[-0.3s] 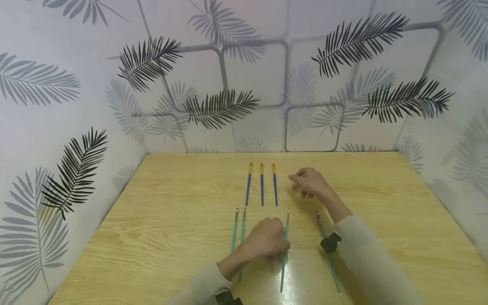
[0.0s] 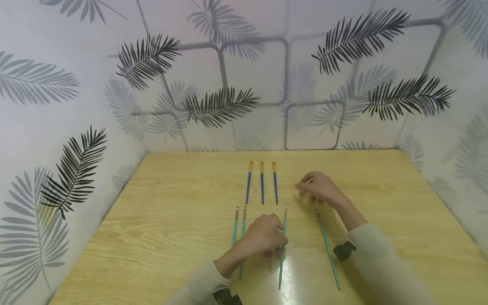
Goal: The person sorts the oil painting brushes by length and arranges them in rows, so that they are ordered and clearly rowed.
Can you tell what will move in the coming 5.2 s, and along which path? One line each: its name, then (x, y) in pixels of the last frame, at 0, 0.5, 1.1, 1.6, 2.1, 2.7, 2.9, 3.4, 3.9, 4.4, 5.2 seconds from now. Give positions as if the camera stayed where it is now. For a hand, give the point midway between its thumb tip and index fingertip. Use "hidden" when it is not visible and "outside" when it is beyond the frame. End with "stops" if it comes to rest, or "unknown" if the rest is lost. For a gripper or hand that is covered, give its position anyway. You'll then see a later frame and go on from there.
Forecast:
thin teal paintbrush: (283, 247) (274, 243) (261, 241) (255, 241) stops
teal flat-tipped paintbrush: (328, 249) (328, 249) (328, 249) (328, 249) (328, 249) (328, 249) (327, 247) (329, 248) (329, 247) (319, 244) (298, 244)
left hand: (282, 230) (274, 223) (259, 222) (255, 226) (250, 233) (248, 234) (249, 234) (251, 235) (251, 233) (250, 232) (249, 218)
right hand: (295, 183) (301, 192) (308, 201) (318, 212) (320, 227) (318, 234) (320, 237) (323, 238) (323, 238) (314, 232) (295, 234)

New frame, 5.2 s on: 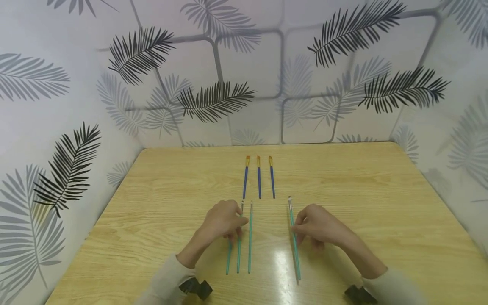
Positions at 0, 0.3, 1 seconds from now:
teal flat-tipped paintbrush: (294, 237) (283, 240) (268, 239)
right hand: (292, 227) (282, 231) (268, 229)

